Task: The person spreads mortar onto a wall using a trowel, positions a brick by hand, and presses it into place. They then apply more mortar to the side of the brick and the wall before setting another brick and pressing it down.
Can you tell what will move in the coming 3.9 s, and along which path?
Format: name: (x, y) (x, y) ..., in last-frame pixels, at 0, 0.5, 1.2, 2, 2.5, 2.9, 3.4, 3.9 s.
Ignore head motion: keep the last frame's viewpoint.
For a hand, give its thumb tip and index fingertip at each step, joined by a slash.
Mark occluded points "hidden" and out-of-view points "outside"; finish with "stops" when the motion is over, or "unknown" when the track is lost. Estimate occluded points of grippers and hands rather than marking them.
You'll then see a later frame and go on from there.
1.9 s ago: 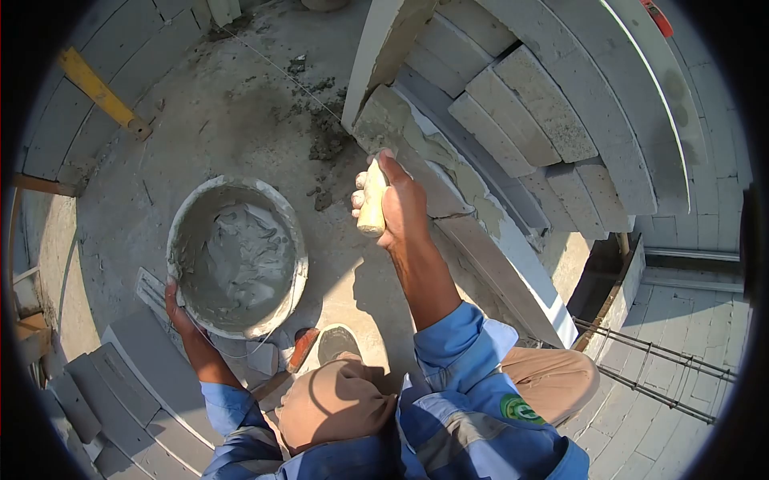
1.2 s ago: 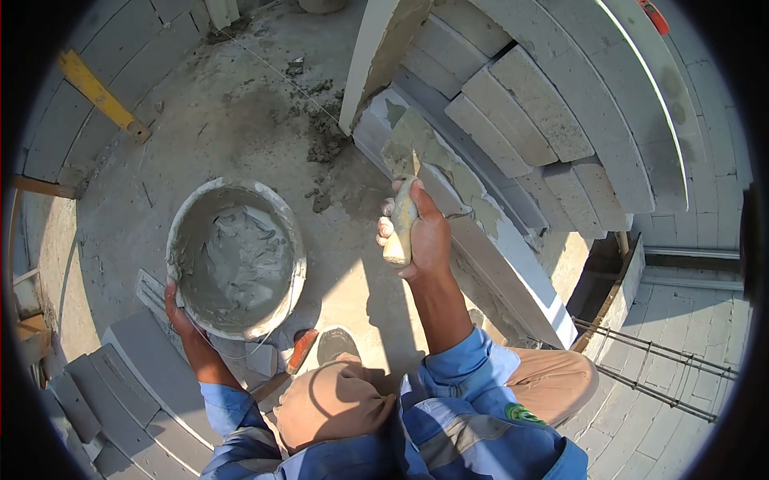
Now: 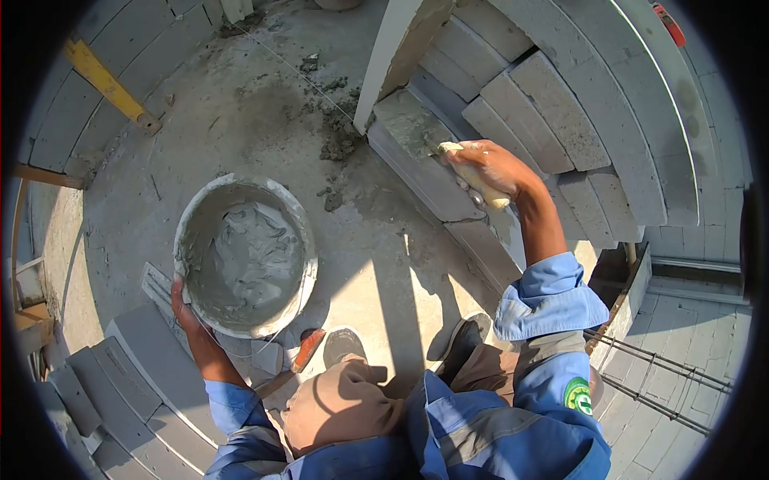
wooden-handled trowel: (439, 146) (433, 159) (430, 161) (471, 187) (480, 201) (506, 245) (526, 291) (539, 320)
right hand: (448, 156)/(452, 165) (454, 177)/(444, 187) (437, 180)/(431, 189) (479, 203)/(478, 213) (485, 215)/(484, 226) (512, 262)/(508, 268) (531, 305)/(523, 306) (535, 334)/(525, 330)

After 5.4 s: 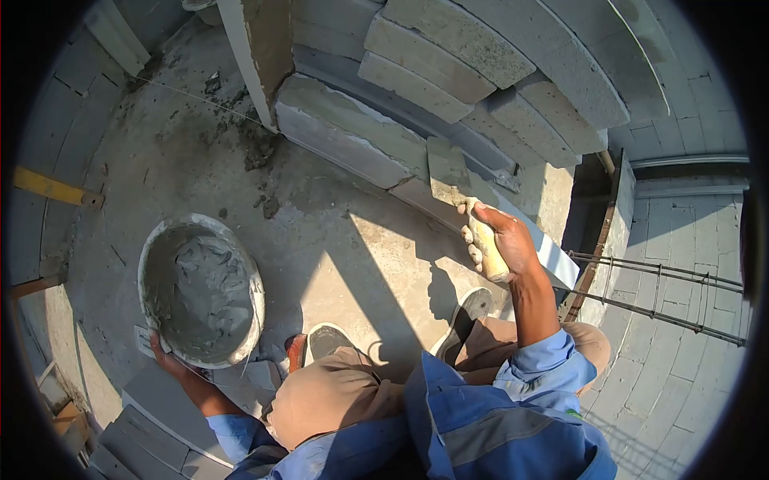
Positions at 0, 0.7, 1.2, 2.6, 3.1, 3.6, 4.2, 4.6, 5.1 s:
wooden-handled trowel: (460, 197) (405, 155) (442, 163) (284, 137) (295, 136) (418, 198) (503, 253) (514, 260) (537, 252)
right hand: (481, 203)/(461, 212) (407, 218)/(416, 179) (447, 209)/(457, 183) (298, 129)/(280, 146) (283, 143)/(282, 152) (405, 212)/(403, 218) (495, 268)/(488, 259) (518, 275)/(503, 265) (550, 253)/(532, 251)

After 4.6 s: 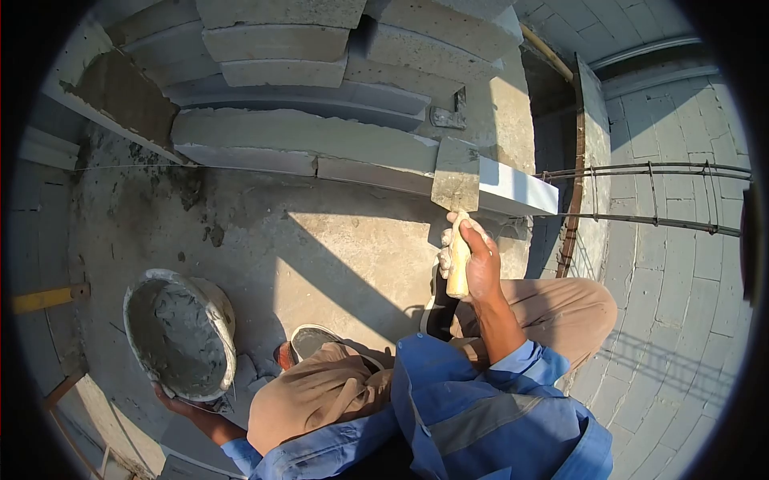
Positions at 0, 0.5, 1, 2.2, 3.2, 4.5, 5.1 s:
wooden-handled trowel: (457, 206) (488, 187) (446, 216) (419, 219) (412, 209) (211, 303) (292, 266)
mortar bucket: (179, 336) (179, 336) (179, 336) (184, 334) (181, 334) (193, 319) (190, 314)
left hand: (154, 386)/(158, 369) (152, 384)/(157, 368) (154, 387)/(159, 371) (155, 385)/(160, 367) (152, 386)/(160, 369) (182, 357)/(162, 336) (153, 367)/(146, 346)
right hand: (466, 223)/(449, 216) (502, 184)/(483, 188) (446, 233)/(434, 230) (443, 222)/(416, 232) (416, 222)/(405, 222) (239, 336)/(239, 306) (330, 331)/(325, 297)

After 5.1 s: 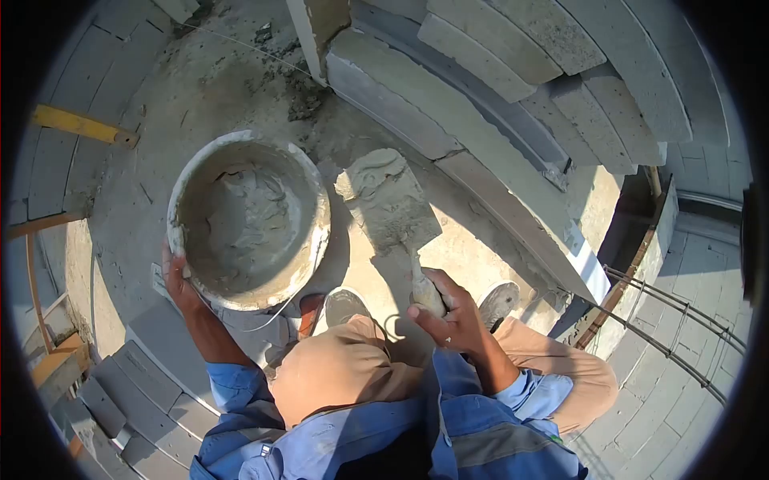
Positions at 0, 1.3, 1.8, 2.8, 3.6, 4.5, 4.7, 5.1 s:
wooden-handled trowel: (402, 234) (552, 281) (560, 280) (539, 258) (368, 197) (253, 241) stops
mortar bucket: (249, 221) (227, 228) (233, 228) hidden (226, 227) (220, 231) (217, 242) (217, 242)
left hand: (178, 254)/(179, 228) (156, 260)/(170, 247) (158, 261)/(171, 249) unknown
right hand: (410, 311)/(414, 277) (555, 293)/(543, 291) (575, 285)/(553, 289) (560, 274)/(531, 266) (376, 218)/(371, 233) (630, 138)/(651, 87) unknown

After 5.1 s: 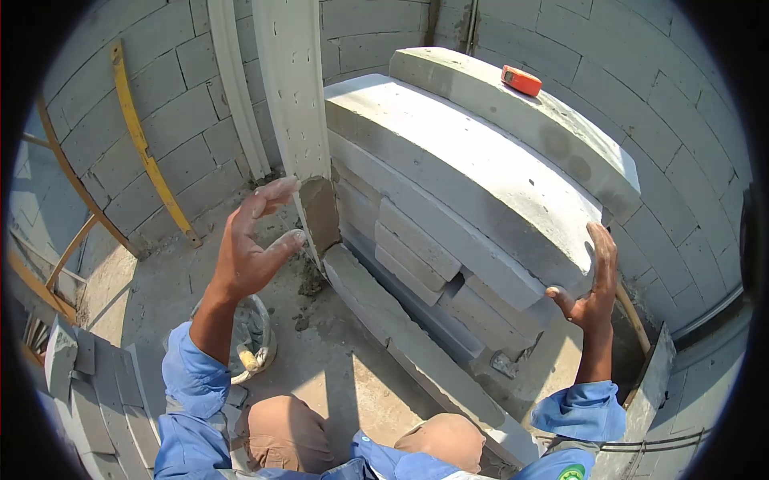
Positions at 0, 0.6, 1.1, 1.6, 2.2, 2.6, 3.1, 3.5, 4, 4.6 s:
large light-grey concrete block: (469, 174) (469, 175) (489, 147) (508, 144) (575, 215) (597, 262) (566, 329) (453, 342) (431, 330) (422, 318)
left hand: (301, 240)/(289, 178) (475, 217)/(444, 139) (531, 116)/(504, 69) (484, 121)/(494, 59) (567, 183)/(563, 108) (572, 204)/(581, 111) (513, 328)/(568, 197) (425, 366)/(454, 296) (398, 335)/(414, 276) (387, 323)/(404, 261)
right hand: (543, 291)/(593, 228) (557, 272)/(589, 218) (636, 169)/(615, 154) (599, 156)/(626, 156) (686, 289)/(690, 266) (696, 383)/(691, 371) (627, 417)/(657, 400) (566, 457)/(609, 431) (504, 443)/(555, 413) (493, 426)/(546, 398)

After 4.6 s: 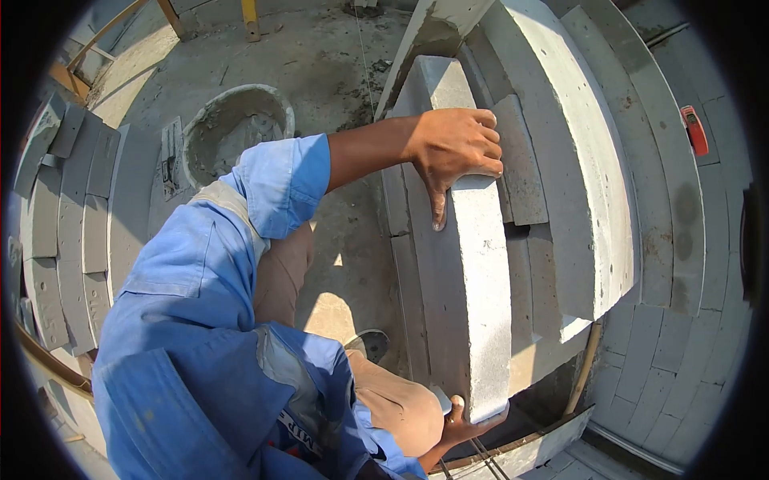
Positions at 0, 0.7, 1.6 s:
left hand: (431, 222)/(492, 172) (429, 212)/(491, 162) (416, 201)/(493, 155)
right hand: (452, 396)/(504, 399) (452, 386)/(504, 393) (441, 379)/(501, 386)

